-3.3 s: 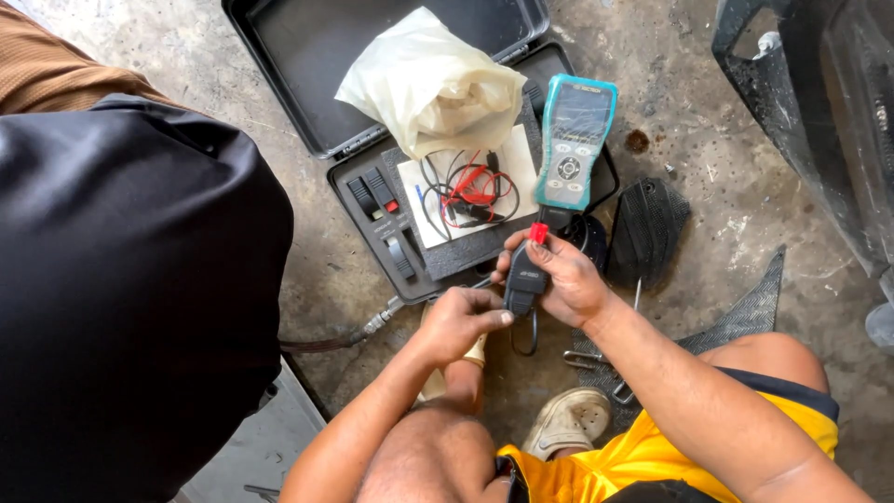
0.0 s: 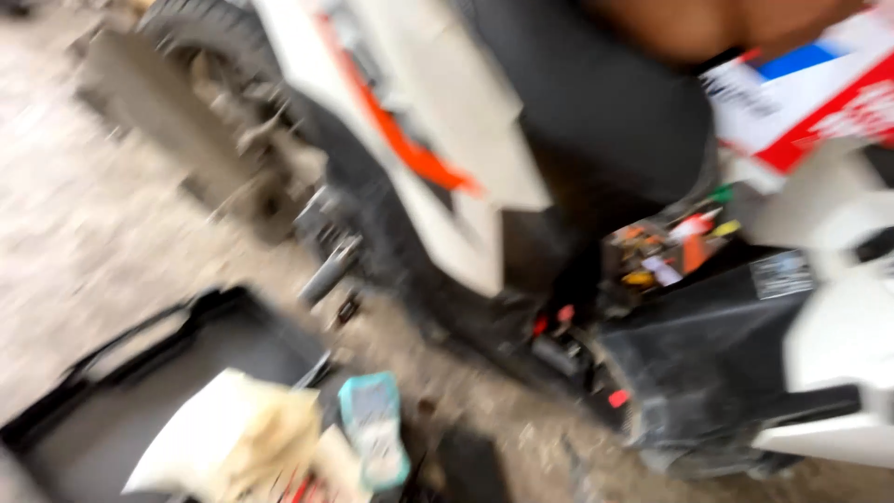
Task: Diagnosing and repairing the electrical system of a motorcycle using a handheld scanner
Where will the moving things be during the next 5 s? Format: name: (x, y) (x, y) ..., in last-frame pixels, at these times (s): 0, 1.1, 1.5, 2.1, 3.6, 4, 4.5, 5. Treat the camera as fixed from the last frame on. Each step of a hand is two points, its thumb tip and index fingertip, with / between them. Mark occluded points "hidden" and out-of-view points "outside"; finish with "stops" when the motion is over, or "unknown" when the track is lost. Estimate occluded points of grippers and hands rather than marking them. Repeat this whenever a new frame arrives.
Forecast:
left hand: (365, 482)/(358, 465) outside outside outside outside outside outside outside
right hand: (400, 491)/(400, 498) outside outside outside outside outside outside outside

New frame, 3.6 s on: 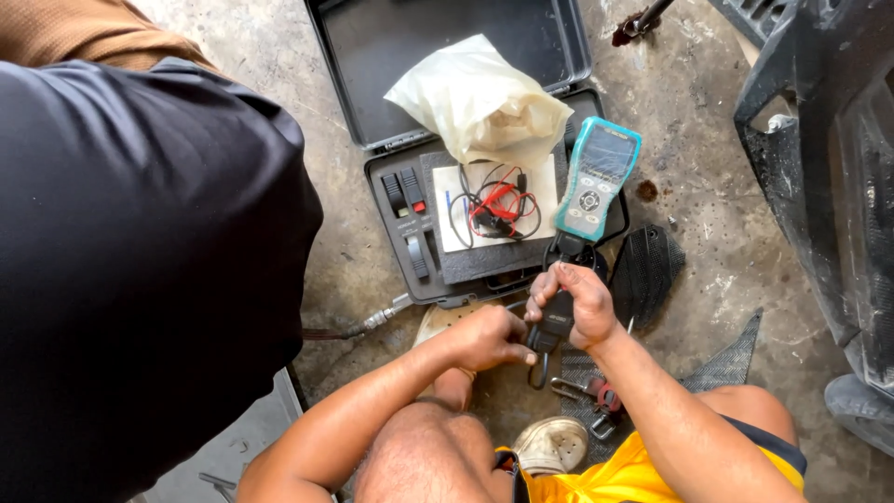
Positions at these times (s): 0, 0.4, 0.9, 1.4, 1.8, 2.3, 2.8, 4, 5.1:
black diagnostic adapter with red plug: (555, 317) (547, 318) (475, 285) (453, 262) (449, 265) stops
battery lead with red and black clamps: (497, 207) (497, 207) (497, 207) (497, 207) (499, 213) (499, 245) (499, 237) (522, 220) (533, 214)
left hand: (531, 357)/(521, 353) (528, 357)/(516, 353) (501, 310)/(492, 302) (471, 282)/(460, 286) (463, 220)/(457, 212) (466, 231)/(469, 202) (437, 196)/(439, 183) (574, 307)/(579, 296) (510, 238)/(521, 196)
right hand: (557, 265)/(548, 297) (548, 258)/(536, 297) (506, 313)/(511, 308) (506, 272)/(509, 272) (523, 239)/(523, 228) (550, 275)/(553, 281) (553, 207)/(549, 206) (598, 312)/(599, 305) (584, 210)/(581, 193)

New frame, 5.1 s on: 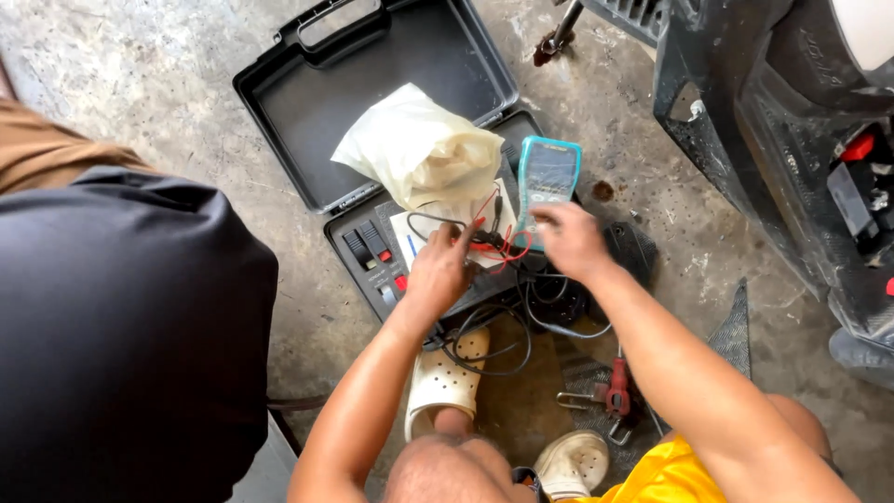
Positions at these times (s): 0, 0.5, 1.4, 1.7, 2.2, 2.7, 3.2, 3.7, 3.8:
battery lead with red and black clamps: (489, 240) (491, 249) (601, 275) (725, 341) (837, 359) (766, 346) (716, 363) (807, 375) (815, 380)
left hand: (473, 267)/(473, 226) (462, 219)/(463, 219) (609, 229)/(599, 226) (749, 289)/(778, 262) (834, 148)/(829, 99) (773, 272)/(775, 264) (779, 323)/(766, 313) (882, 385)/(841, 374) outside/(864, 367)
right hand: (536, 226)/(530, 210) (554, 265)/(559, 253) (682, 385)/(705, 324) (793, 417)/(821, 379) outside outside (867, 408)/outside (867, 392)/(846, 371) (866, 397)/(858, 381)

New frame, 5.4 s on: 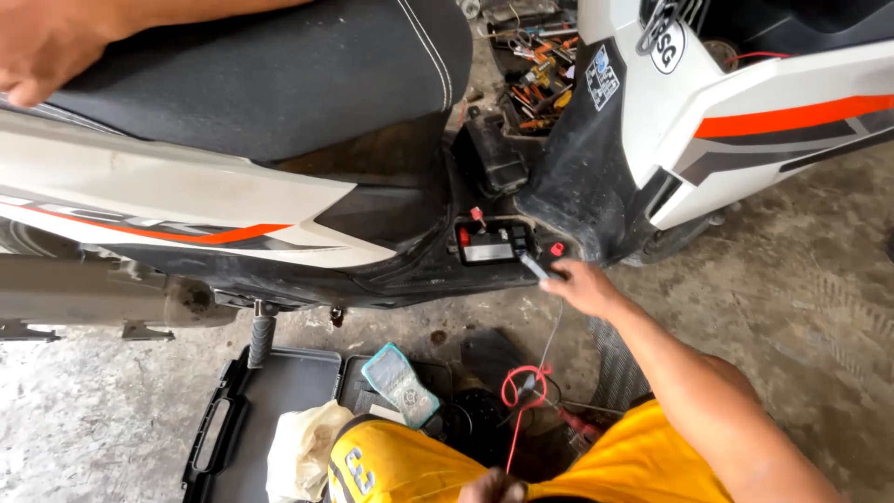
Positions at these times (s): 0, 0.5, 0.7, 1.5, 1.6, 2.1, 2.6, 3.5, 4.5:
battery lead with red and black clamps: (527, 386) (522, 317) (520, 317) (498, 353) (517, 327) (549, 340) (530, 329) (516, 342) (521, 314)
left hand: (523, 467)/(515, 476) (512, 366)/(511, 370) (494, 359)/(493, 362) (454, 331)/(486, 338) (464, 332)/(511, 337) (472, 248)/(473, 239) (468, 245)/(468, 234) (471, 234)/(469, 233) (467, 249)/(467, 231)
right hand: (541, 284)/(547, 283) (518, 236)/(535, 238) (514, 235)/(533, 236) (517, 335)/(474, 319) (512, 382)/(476, 355) (603, 319)/(580, 307) (543, 356)/(564, 359) (538, 392)/(541, 362) (482, 261)/(503, 242)

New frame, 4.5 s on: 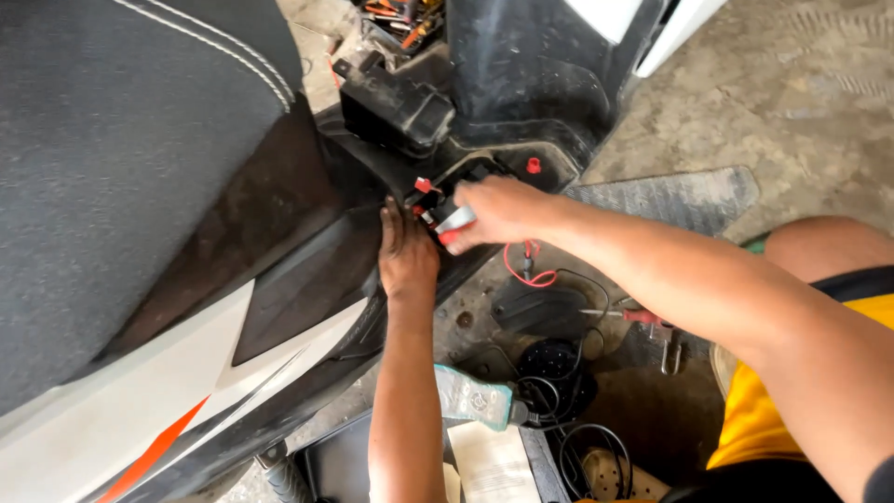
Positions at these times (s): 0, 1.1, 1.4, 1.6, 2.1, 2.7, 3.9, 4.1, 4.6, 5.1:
black diagnostic adapter with red plug: hidden hidden hidden hidden hidden outside outside outside outside (579, 323)
battery lead with red and black clamps: (522, 260) hidden hidden hidden hidden (503, 264) stops
left hand: (427, 235)/(414, 214) (425, 229)/(416, 209) (422, 230)/(415, 210) (425, 255)/(421, 232) (405, 451)/(397, 438) outside outside outside (538, 500)/outside (472, 285)/(455, 286)
right hand: (452, 248)/(460, 209) (399, 204)/(408, 206) (407, 205)/(415, 209) (407, 214)/(418, 221) (410, 259)/(420, 238) (520, 426)/(509, 410) (616, 341)/(604, 335) (617, 345)/(607, 339) (575, 445)/(551, 432) (585, 348)/(571, 329)

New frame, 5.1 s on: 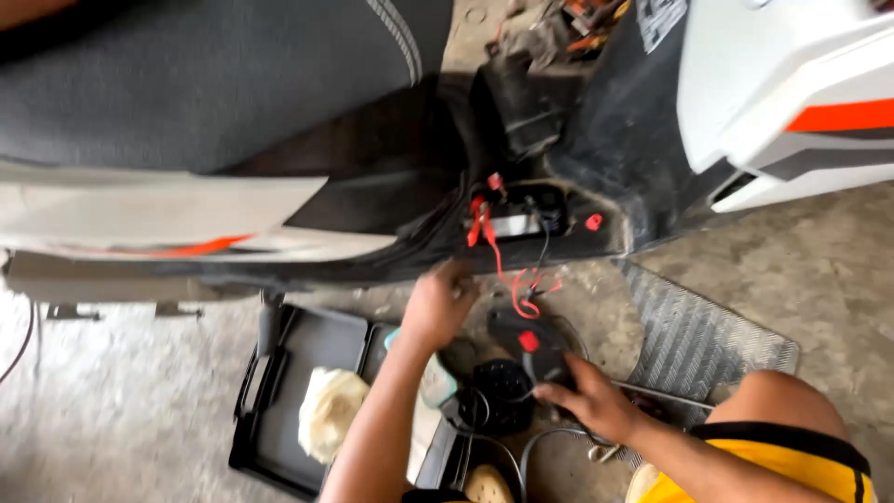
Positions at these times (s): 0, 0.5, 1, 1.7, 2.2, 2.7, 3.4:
black diagnostic adapter with red plug: (545, 366) (577, 245) (528, 203) (521, 201) (516, 199) (520, 246) (533, 244)
small red wired diagnostic connector: (494, 182) (511, 183) (514, 193) (511, 189) (515, 199) (519, 209) (519, 209)
left hand: (486, 283)/(474, 275) (514, 192)/(508, 179) (509, 193)/(525, 180) (518, 177)/(521, 169) (524, 163)/(519, 177) (418, 271)/(427, 259) outside
right hand: (537, 387)/(539, 367) (557, 271)/(581, 239) (527, 218)/(541, 197) (518, 214)/(538, 205) (519, 206)/(537, 195) (525, 283)/(551, 248) (566, 415)/(560, 401)

